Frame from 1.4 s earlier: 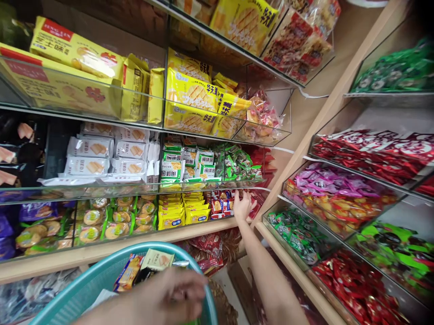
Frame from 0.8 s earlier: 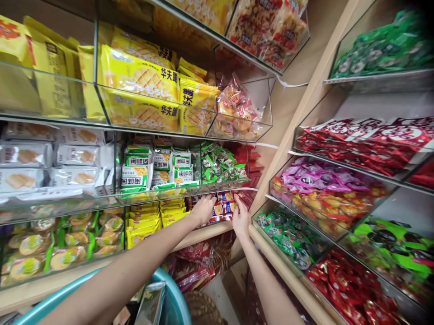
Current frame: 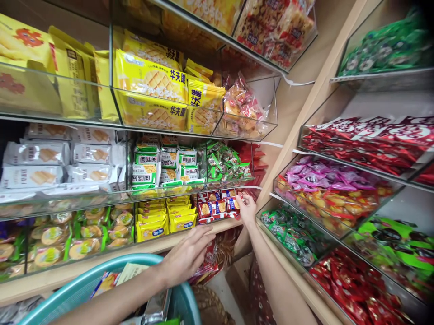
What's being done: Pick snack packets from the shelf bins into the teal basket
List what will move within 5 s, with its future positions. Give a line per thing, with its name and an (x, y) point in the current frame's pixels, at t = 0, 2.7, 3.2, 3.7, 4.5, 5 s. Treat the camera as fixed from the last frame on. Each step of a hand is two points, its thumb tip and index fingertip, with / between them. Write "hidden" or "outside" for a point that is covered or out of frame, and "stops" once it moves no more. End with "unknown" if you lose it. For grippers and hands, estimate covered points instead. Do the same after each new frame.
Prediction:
red and blue cookie packet: hidden hidden (216, 209) (166, 302) outside outside
right hand: (237, 196)/(241, 196) (225, 209)/(218, 206) (228, 208)/(221, 203) (165, 308)/(169, 281) outside outside

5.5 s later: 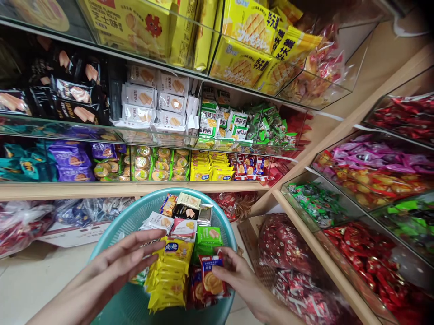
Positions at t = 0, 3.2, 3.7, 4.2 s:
red and blue cookie packet: hidden (260, 166) (270, 205) (218, 262)
right hand: (214, 267)/(214, 252) (264, 167)/(261, 156) (267, 211)/(278, 192) (206, 274)/(220, 240)

